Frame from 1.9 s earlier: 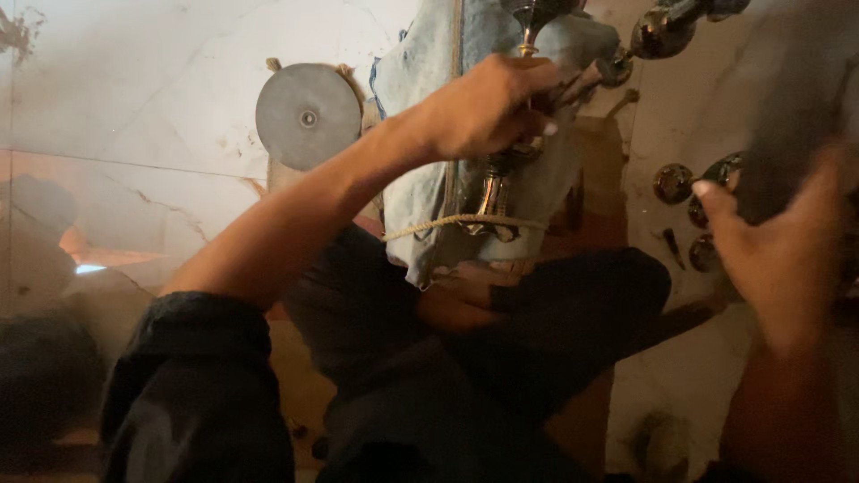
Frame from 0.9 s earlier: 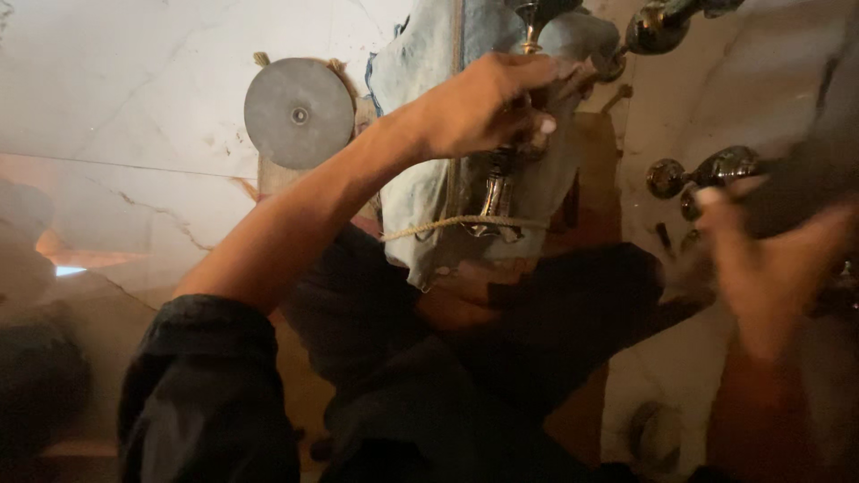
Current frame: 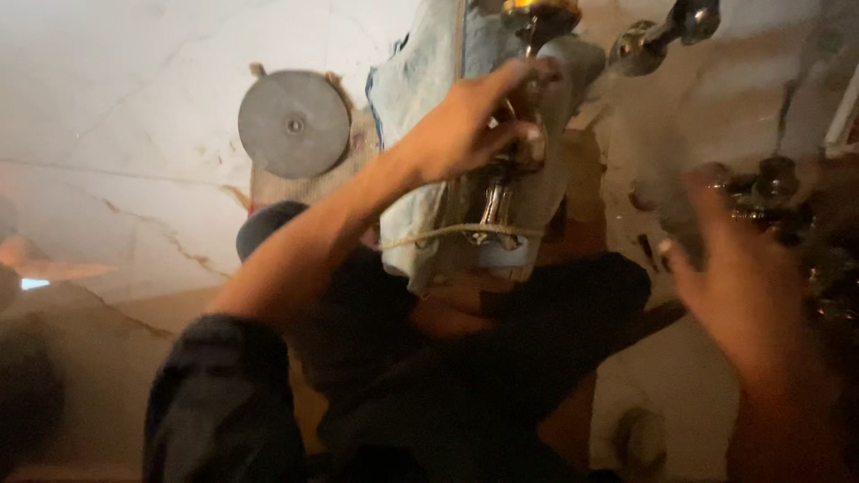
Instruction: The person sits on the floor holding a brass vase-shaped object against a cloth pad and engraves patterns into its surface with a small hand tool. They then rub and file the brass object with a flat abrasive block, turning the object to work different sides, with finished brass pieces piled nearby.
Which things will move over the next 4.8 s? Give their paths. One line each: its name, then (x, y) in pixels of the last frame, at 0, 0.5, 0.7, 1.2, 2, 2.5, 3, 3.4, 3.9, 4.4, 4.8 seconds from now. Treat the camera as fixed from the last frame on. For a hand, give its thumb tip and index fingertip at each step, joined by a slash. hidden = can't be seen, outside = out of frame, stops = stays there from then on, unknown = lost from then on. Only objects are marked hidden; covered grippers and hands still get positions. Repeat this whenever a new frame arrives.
long flat dark block: (678, 181) (687, 123) (672, 105) (681, 126) (747, 129) (614, 152) (613, 155) (662, 141) (751, 211) (748, 177) (772, 200)
small engraving chisel: (529, 91) (541, 100) (515, 107) (506, 92) (504, 98) (483, 122) (465, 33) (511, 29) (587, 113) (582, 114) (569, 134)
left hand: (534, 129)/(552, 69) (532, 141)/(556, 82) (525, 144)/(539, 102) (516, 133)/(520, 79) (509, 142)/(518, 99) (491, 133)/(487, 102) (503, 41)/outside (551, 78)/(540, 33) (551, 131)/(596, 83) (555, 139)/(575, 108) (541, 164)/(576, 119)
right hand: (668, 250)/(711, 183) (729, 207)/(761, 137) (724, 205)/(746, 115) (692, 234)/(724, 150) (712, 197)/(742, 119) (696, 217)/(680, 138) (549, 204)/(587, 156) (578, 197)/(595, 178) (688, 224)/(783, 200) (676, 220)/(723, 179) (687, 222)/(752, 175)

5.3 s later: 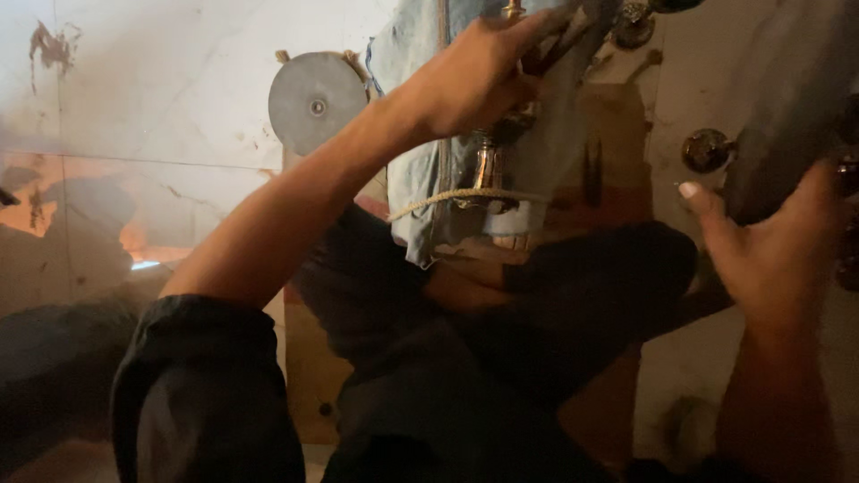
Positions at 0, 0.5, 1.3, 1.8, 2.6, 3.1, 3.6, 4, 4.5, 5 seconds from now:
long flat dark block: (795, 121) (803, 143) (800, 128) (784, 104) (847, 108) (849, 104) (694, 101) (706, 98) (726, 92) (754, 85)
small engraving chisel: (556, 44) (559, 50) (514, 48) (546, 47) (521, 39) (523, 45) (474, 71) (519, 40) (478, 55) (469, 10)
left hand: (533, 80)/(560, 7) (535, 86)/(564, 20) (523, 81)/(538, 25) (530, 86)/(541, 45) (520, 86)/(531, 19) (514, 93)/(527, 33) (495, 94)/(495, 51) (513, 90)/(525, 22) (496, 101)/(492, 44) outside
right hand: (699, 192)/(806, 152) (746, 176)/(760, 169) (718, 194)/(810, 137) (751, 168)/(815, 134) (783, 201)/(849, 173) (767, 168)/(824, 146) (767, 186)/(838, 169) (832, 188)/outside (807, 166)/(846, 154) (648, 173)/(739, 101)

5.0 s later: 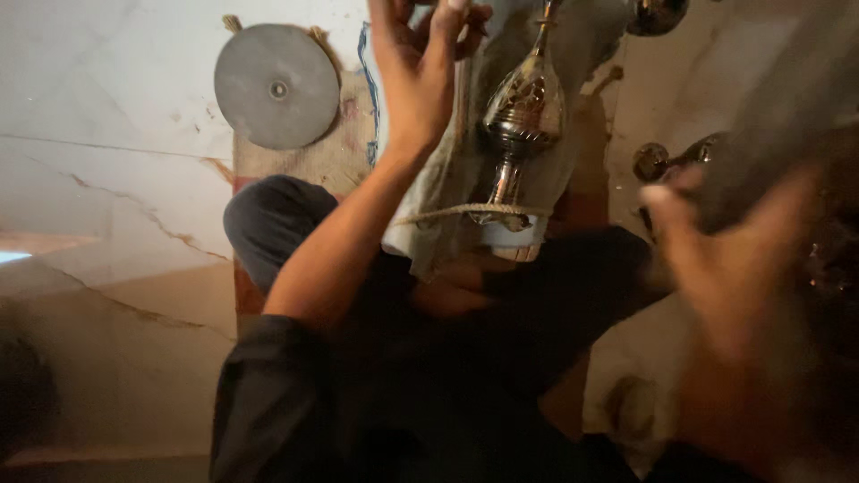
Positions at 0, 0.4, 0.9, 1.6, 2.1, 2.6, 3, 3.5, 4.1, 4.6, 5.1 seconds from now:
long flat dark block: (765, 134) (602, 127) (715, 206) (727, 178) (742, 165) (691, 141) (672, 151) (698, 133) (702, 145) (700, 128) (726, 140)
small engraving chisel: (520, 25) outside (610, 83) (608, 101) (605, 86) (606, 97) (593, 107) (617, 93) (577, 110) (594, 86) (551, 112)
left hand: (463, 5)/outside outside (577, 108)/(625, 57) (562, 116)/(598, 89) (569, 109)/(621, 49) (562, 121)/(595, 77) (547, 120)/(589, 86) (575, 119)/(596, 88) (558, 130)/(575, 92) (561, 118)/(592, 75) (544, 140)/(553, 101)
right hand: (659, 200)/(752, 146) (552, 167)/(594, 120) (638, 204)/(682, 176) (665, 193)/(713, 180) (681, 205)/(727, 183) (685, 199)/(734, 173) (694, 222)/(747, 192) (717, 196)/(738, 186) (717, 219)/(779, 192) (737, 191)/(764, 180) (741, 212)/(764, 199)

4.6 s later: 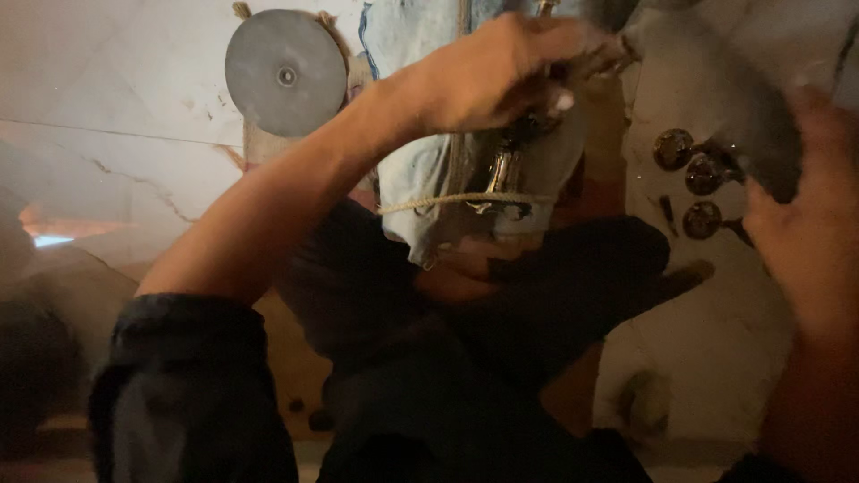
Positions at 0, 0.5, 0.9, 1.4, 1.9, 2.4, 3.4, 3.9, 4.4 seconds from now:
engraved brass vase: (525, 105) (525, 105) (525, 105) (525, 105) (525, 105) (525, 105) (525, 105) (525, 105) (524, 67)
long flat dark block: (725, 107) (753, 118) (782, 130) (830, 150) (736, 92) outside (797, 16) (618, 5) (696, 77)
small engraving chisel: (600, 59) (554, 89) (569, 50) (524, 59) (522, 21) (512, 27) (512, 15) (477, 30) outside
left hand: (565, 95)/(598, 46) (546, 119)/(555, 76) (550, 96)/(576, 33) (524, 107)/(541, 62) (519, 82)/(531, 25) (511, 76)/(525, 14) (510, 65)/(520, 19) (495, 75)/(493, 36) outside
right hand: (763, 176)/(795, 163) (769, 198)/(796, 185) (796, 195)/(843, 188) (773, 201)/(766, 110) (746, 197)/(827, 95) (728, 149)/(782, 18) (742, 90)/outside (708, 107)/outside (609, 118)/(660, 63)

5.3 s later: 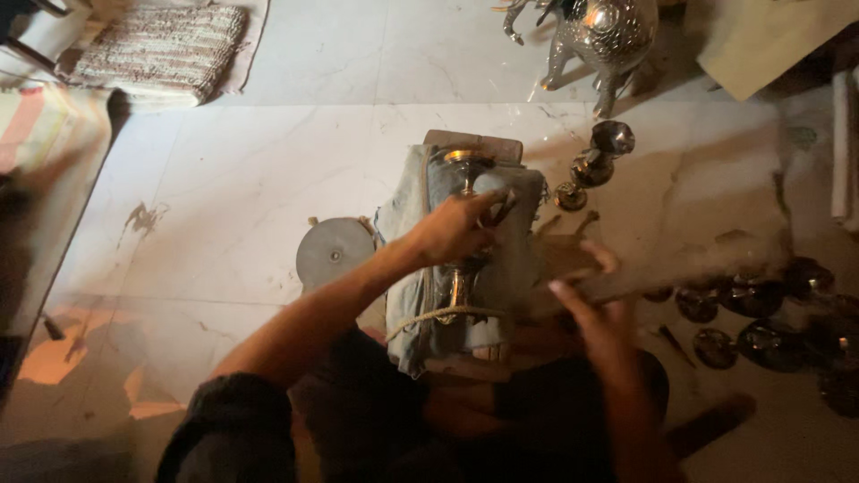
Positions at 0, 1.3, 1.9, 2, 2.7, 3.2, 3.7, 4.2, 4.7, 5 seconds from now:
long flat dark block: (644, 275) (634, 227) (570, 244) (624, 223) (707, 227) (598, 229) (580, 240) (564, 214) (538, 234) (565, 203)
small engraving chisel: (499, 208) (491, 211) (485, 218) (481, 223) (481, 211) (462, 221) (448, 211) (461, 216) (446, 239) (451, 210)
left hand: (495, 238)/(508, 193) (480, 234)/(491, 199) (477, 241)/(496, 208) (474, 246)/(488, 213) (476, 239)/(491, 198) (465, 246)/(468, 221) (462, 240)/(460, 198) (462, 243)/(468, 207) (451, 254)/(447, 232) (458, 241)/(459, 202)
right hand: (555, 284)/(579, 251) (603, 286)/(651, 236) (597, 269)/(627, 218) (596, 271)/(623, 222) (614, 264)/(677, 222) (598, 274)/(599, 206) (605, 290)/(632, 224) (581, 258)/(569, 188) (585, 269)/(560, 205) (600, 265)/(591, 190)

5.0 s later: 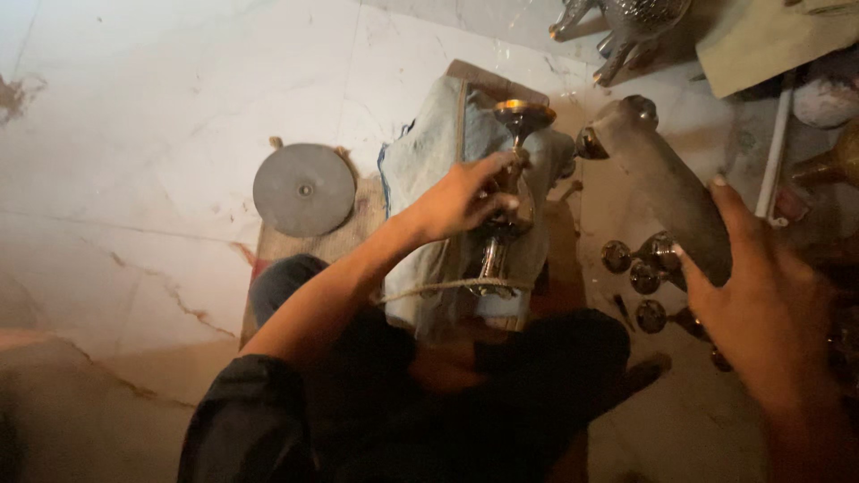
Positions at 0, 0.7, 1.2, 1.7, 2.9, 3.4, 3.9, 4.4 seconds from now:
engraved brass vase: (507, 205) (507, 205) (507, 205) (507, 205) (507, 205) (510, 274) (550, 324) (525, 299)
long flat dark block: (671, 188) (611, 190) (663, 168) (617, 167) hidden hidden hidden hidden
small engraving chisel: (513, 166) (491, 185) (497, 162) (487, 174) (464, 263) (456, 245) (449, 225) (504, 152)
thin rope loop: (458, 283) (458, 283) (458, 283) (458, 283) (491, 276) (511, 242) (471, 261) (472, 261)
left hand: (516, 204)/(523, 159) (501, 213)/(500, 183) (502, 199)/(501, 156) (498, 207)/(495, 181) (471, 280)/(459, 267) (492, 243)/(487, 228) (456, 237)/(445, 228) (480, 168)/(497, 145)
right hand: (685, 257)/(724, 183) (643, 228)/(639, 163) (671, 241)/(714, 165) (640, 217)/(632, 143) (508, 320)/(516, 304) (487, 350)/(489, 350) (540, 382)/(547, 373) (523, 395)/(525, 386)

